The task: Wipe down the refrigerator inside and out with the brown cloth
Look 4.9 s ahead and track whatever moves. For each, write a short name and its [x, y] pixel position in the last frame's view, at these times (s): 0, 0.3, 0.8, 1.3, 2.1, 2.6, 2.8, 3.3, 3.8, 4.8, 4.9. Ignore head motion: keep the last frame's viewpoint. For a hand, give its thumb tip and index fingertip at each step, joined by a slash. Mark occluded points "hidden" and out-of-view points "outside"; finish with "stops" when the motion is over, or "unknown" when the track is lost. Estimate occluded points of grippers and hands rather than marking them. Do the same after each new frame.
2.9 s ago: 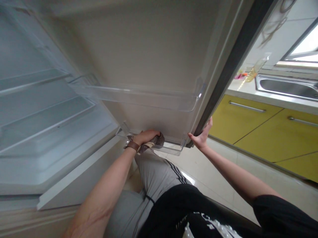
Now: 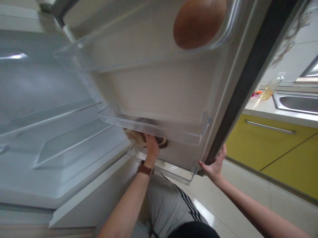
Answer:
brown cloth: [147, 134] [179, 141] [173, 148] [167, 153] [163, 137] [173, 148] [167, 146] [146, 142] [132, 130] [117, 132] [111, 133]
left hand: [154, 132]/[157, 129] [197, 151]/[196, 141] unknown
right hand: [197, 161]/[223, 144] [197, 161]/[223, 144] [198, 156]/[222, 139] [197, 161]/[223, 143] [197, 160]/[223, 144] [198, 157]/[222, 139] [198, 156]/[222, 139] [197, 161]/[223, 144] [198, 155]/[221, 139] [198, 150]/[220, 136] [199, 151]/[221, 136]

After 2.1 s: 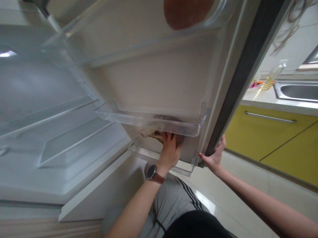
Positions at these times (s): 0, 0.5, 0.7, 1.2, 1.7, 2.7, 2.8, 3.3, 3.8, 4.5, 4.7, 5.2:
brown cloth: [163, 132] [174, 142] [167, 140] [146, 138] [131, 126] [116, 129] [111, 129] [104, 118] [90, 107] [135, 113] [161, 114] [117, 112]
left hand: [180, 143]/[180, 131] [181, 158]/[184, 153] [173, 154]/[172, 151] [140, 132]/[145, 129] [111, 120]/[120, 112] [96, 124]/[103, 113] [87, 124]/[95, 116] [87, 109]/[95, 107] [103, 105]/[106, 105] [176, 110]/[169, 115] [210, 113]/[197, 114] [142, 104]/[140, 112]
right hand: [197, 153]/[223, 136] [198, 149]/[222, 131] [198, 149]/[222, 131] [197, 154]/[223, 136] [198, 148]/[221, 131] [198, 143]/[220, 128] stops

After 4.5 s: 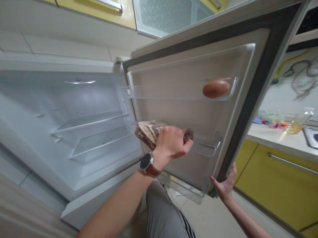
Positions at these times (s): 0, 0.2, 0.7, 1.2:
brown cloth: [158, 134] [178, 139] [145, 130] [151, 133]
left hand: [190, 138]/[184, 141] [219, 148]/[208, 146] [164, 128]/[160, 133] [173, 131]/[168, 136]

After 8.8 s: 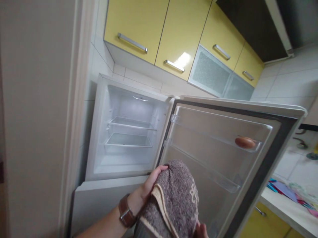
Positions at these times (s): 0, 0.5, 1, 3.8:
brown cloth: hidden [214, 193] [238, 77] [171, 116]

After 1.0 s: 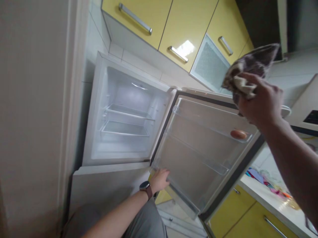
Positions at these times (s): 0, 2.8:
brown cloth: [247, 74] [174, 107]
left hand: [169, 183]/[171, 174] [170, 186]/[169, 187]
right hand: [249, 95]/[243, 90] [174, 111]/[170, 113]

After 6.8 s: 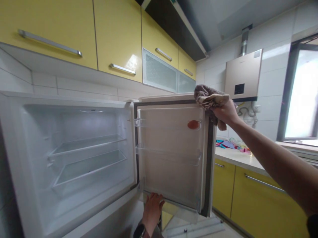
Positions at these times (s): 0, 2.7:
brown cloth: [210, 101] [209, 199]
right hand: [210, 108]/[208, 102] [206, 194]/[206, 189]

